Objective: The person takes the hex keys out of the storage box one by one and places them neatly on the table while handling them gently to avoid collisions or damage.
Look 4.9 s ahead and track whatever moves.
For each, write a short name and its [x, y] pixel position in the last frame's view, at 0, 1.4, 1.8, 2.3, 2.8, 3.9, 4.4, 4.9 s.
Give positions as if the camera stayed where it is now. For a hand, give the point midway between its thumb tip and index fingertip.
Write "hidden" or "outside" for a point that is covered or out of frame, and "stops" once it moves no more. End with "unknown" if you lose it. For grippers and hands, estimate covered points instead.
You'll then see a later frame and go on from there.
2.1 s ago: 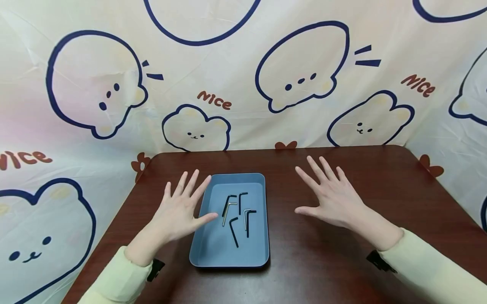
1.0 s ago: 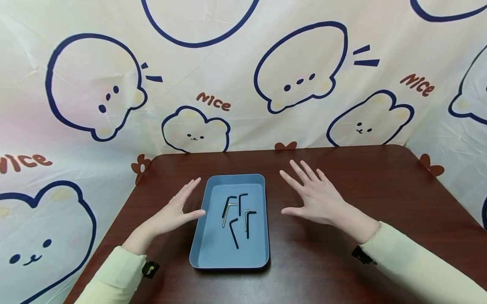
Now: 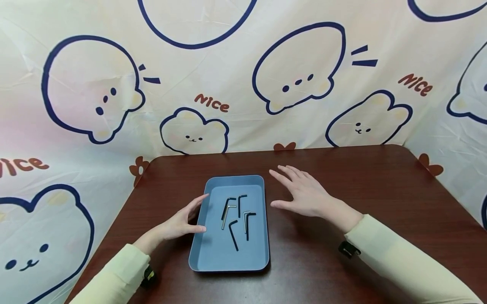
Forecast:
right hand: [266, 187] [248, 186] [245, 187] [240, 195] [240, 201] [241, 214] stops

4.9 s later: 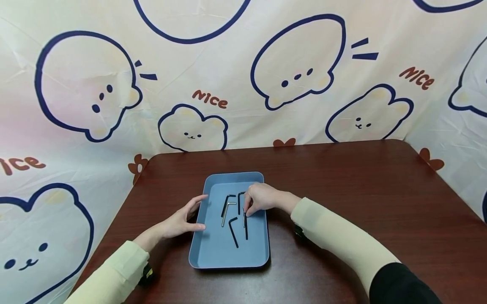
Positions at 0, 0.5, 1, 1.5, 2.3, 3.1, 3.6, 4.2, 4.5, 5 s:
black hex key: [247, 225] [244, 224] [243, 222] [245, 218] [247, 208] [254, 195] [260, 189] [270, 185] [273, 185] [277, 187]
right hand: [240, 215] [241, 213] [240, 211] [239, 205] [240, 196] [247, 184] [253, 178] [263, 174] [266, 173] [270, 177]

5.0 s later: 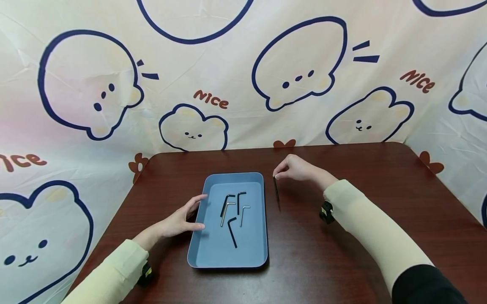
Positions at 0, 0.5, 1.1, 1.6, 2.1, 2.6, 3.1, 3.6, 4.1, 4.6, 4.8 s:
black hex key: [276, 188] [277, 194] [279, 198] stops
right hand: [269, 178] [271, 184] [273, 187] [273, 188] [273, 189] [273, 188] [274, 182] [273, 178] [271, 174] [264, 174] [261, 174]

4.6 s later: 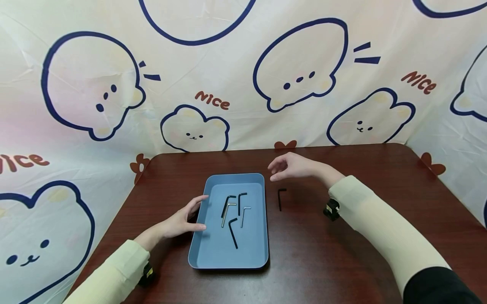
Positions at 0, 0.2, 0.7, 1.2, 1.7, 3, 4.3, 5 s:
right hand: [265, 174] [262, 175] [254, 176] [246, 180] [239, 186] [236, 210] stops

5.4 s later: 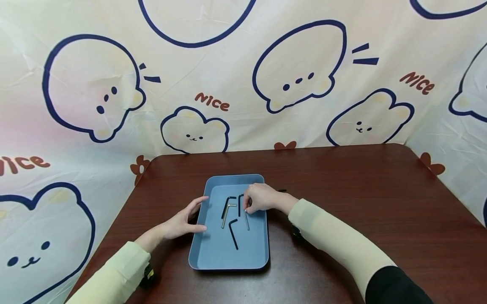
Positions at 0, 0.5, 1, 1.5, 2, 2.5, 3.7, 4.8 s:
small silver hex key: [247, 220] [248, 218] [247, 216] [249, 211] [253, 205] [260, 198] [285, 186] [297, 186]
right hand: [241, 211] [240, 208] [239, 205] [241, 200] [245, 195] [253, 188] [278, 177] [292, 178]

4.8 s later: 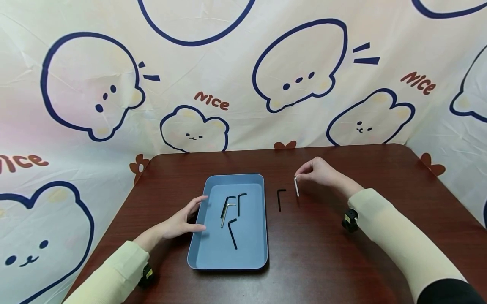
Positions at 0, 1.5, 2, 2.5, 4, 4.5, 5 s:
small silver hex key: [297, 186] [295, 197] [290, 198] stops
right hand: [291, 178] [288, 190] [285, 191] [285, 191] [275, 183] [264, 184] [254, 186]

